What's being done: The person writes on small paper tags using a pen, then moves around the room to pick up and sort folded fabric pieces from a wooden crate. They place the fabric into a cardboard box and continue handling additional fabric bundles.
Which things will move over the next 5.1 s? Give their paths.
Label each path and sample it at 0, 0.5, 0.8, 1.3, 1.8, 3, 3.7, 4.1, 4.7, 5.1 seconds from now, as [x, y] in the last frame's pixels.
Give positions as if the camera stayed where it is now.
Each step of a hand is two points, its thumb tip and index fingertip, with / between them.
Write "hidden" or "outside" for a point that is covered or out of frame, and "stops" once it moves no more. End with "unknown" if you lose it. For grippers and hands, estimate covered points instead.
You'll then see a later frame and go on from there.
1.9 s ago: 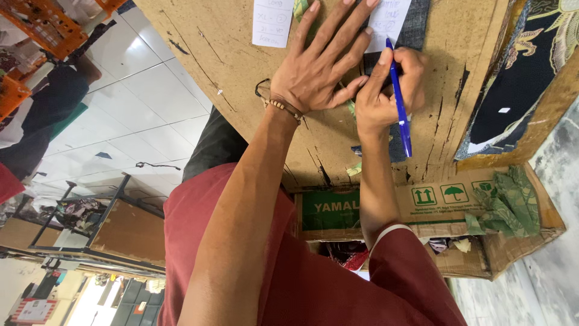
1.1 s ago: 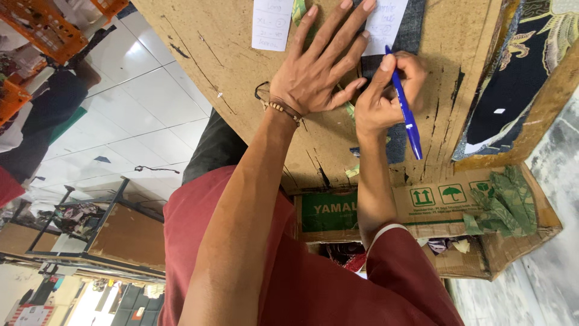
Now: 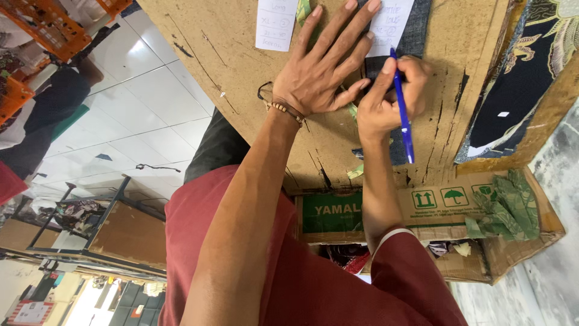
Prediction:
right hand: [391, 60]/[395, 63] [382, 66]/[388, 68] [378, 61]/[387, 63] [381, 65]/[386, 67] [386, 65]/[391, 68] [386, 64]/[391, 66] [388, 65]/[393, 69] stops

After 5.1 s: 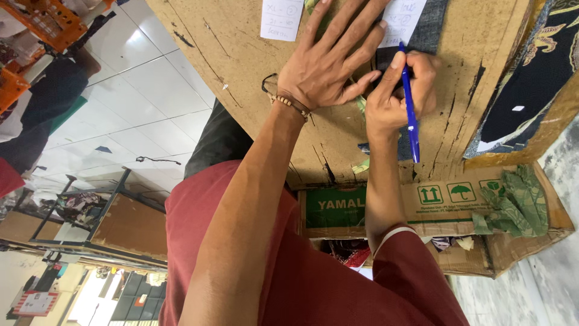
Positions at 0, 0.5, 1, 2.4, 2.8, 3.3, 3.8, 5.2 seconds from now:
blue ballpoint pen: [409, 102] [410, 103] [405, 105] [397, 279] [315, 294] [264, 244] [305, 197] outside
white paper tag: [402, 17] [402, 18] [402, 17] [436, 222] [347, 251] [133, 216] [126, 272] outside
left hand: [375, 73]/[381, 20] [374, 73]/[381, 20] [375, 72]/[382, 18] [399, 103]/[409, 19] [361, 252]/[368, 239] [143, 217]/[185, 204] [140, 300]/[168, 265] unknown
right hand: [404, 55]/[406, 58] [407, 53]/[410, 56] [406, 58]/[407, 62] [419, 253]/[420, 267] [337, 282]/[336, 286] [269, 235]/[269, 229] [297, 206]/[305, 203] [215, 45]/[231, 32]

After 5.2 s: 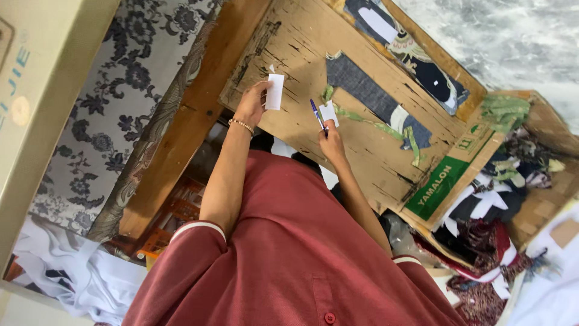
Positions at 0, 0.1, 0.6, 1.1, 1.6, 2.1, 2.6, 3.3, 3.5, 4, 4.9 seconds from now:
blue ballpoint pen: [318, 118] [323, 126] [344, 156] [348, 145] [351, 145] [361, 148] [360, 144] [363, 143] [363, 143] [363, 136] [357, 136]
white paper tag: [274, 92] [276, 94] [291, 96] [288, 95] [289, 95] [289, 94] [290, 94] [289, 95] [290, 94] [320, 94] [425, 206]
left hand: [268, 84]/[271, 84] [271, 86]/[274, 86] [290, 92]/[289, 89] [286, 92]/[281, 87] [287, 94]/[284, 86] [287, 93]/[284, 85] [286, 92]/[284, 88] [284, 92]/[283, 89] [287, 92]/[283, 89] [320, 89]/[325, 95] [433, 209]/[424, 210]
right hand: [322, 132]/[324, 126] [326, 137]/[328, 132] [349, 162]/[352, 161] [354, 156]/[359, 149] [355, 159]/[364, 153] [356, 160]/[364, 159] [355, 159]/[358, 161] [359, 159]/[369, 156] [357, 163]/[369, 159] [359, 151]/[365, 147] [431, 210]/[421, 209]

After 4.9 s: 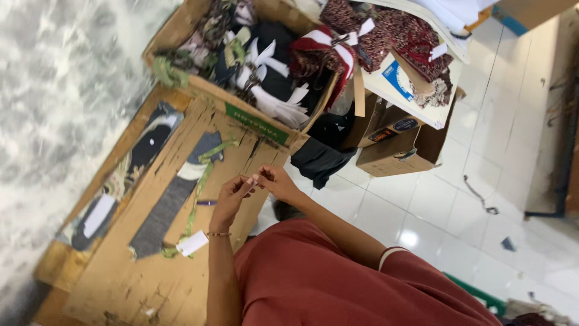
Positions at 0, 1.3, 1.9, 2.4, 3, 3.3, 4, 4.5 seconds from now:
white paper tag: [252, 184] [362, 132] [375, 134] [374, 137] [374, 162] [379, 164] [473, 201] [499, 232]
left hand: [252, 180]/[256, 185] [365, 132]/[361, 134] [380, 133]/[375, 134] [383, 137]/[375, 137] [378, 158]/[371, 167] [390, 163]/[379, 170] [483, 206]/[470, 206] [511, 239]/[497, 236]
right hand: [256, 176]/[259, 181] [364, 129]/[367, 131] [386, 130]/[382, 137] [383, 135]/[378, 146] [378, 161]/[375, 172] [386, 164]/[377, 175] [483, 207]/[469, 210] [507, 241]/[493, 241]

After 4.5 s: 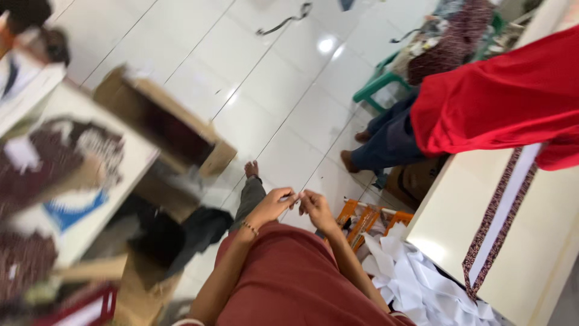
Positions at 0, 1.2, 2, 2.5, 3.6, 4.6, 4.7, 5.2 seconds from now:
white paper tag: [289, 197] outside outside outside outside outside outside outside
left hand: [298, 194]/[294, 202] outside outside outside outside outside outside outside
right hand: [301, 193]/[298, 203] outside outside outside outside outside outside outside

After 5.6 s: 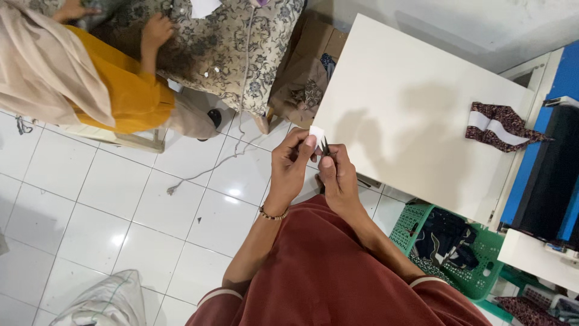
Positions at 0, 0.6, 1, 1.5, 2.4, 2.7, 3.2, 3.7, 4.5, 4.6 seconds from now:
white paper tag: [315, 139] [422, 118] [440, 117] [440, 133] [452, 134] [451, 136] [437, 137] [341, 133] [235, 240] [238, 245]
small thread snips: [326, 151] [463, 127] [481, 124] [488, 139] [483, 139] [476, 141] [459, 141] [373, 148] [206, 28] [204, 29]
left hand: [314, 140]/[320, 137] [422, 116]/[423, 118] [441, 117]/[441, 119] [441, 130]/[440, 133] [451, 133]/[448, 136] [450, 135]/[446, 135] [432, 137]/[438, 132] [339, 140]/[334, 135] [229, 239]/[233, 236] [234, 244]/[237, 241]
right hand: [328, 156]/[320, 155] [430, 134]/[412, 138] [446, 133]/[426, 140] [449, 146]/[430, 154] [448, 145]/[433, 157] [448, 147]/[433, 160] [439, 148]/[425, 160] [367, 147]/[365, 160] [210, 32]/[213, 27] [211, 33]/[212, 25]

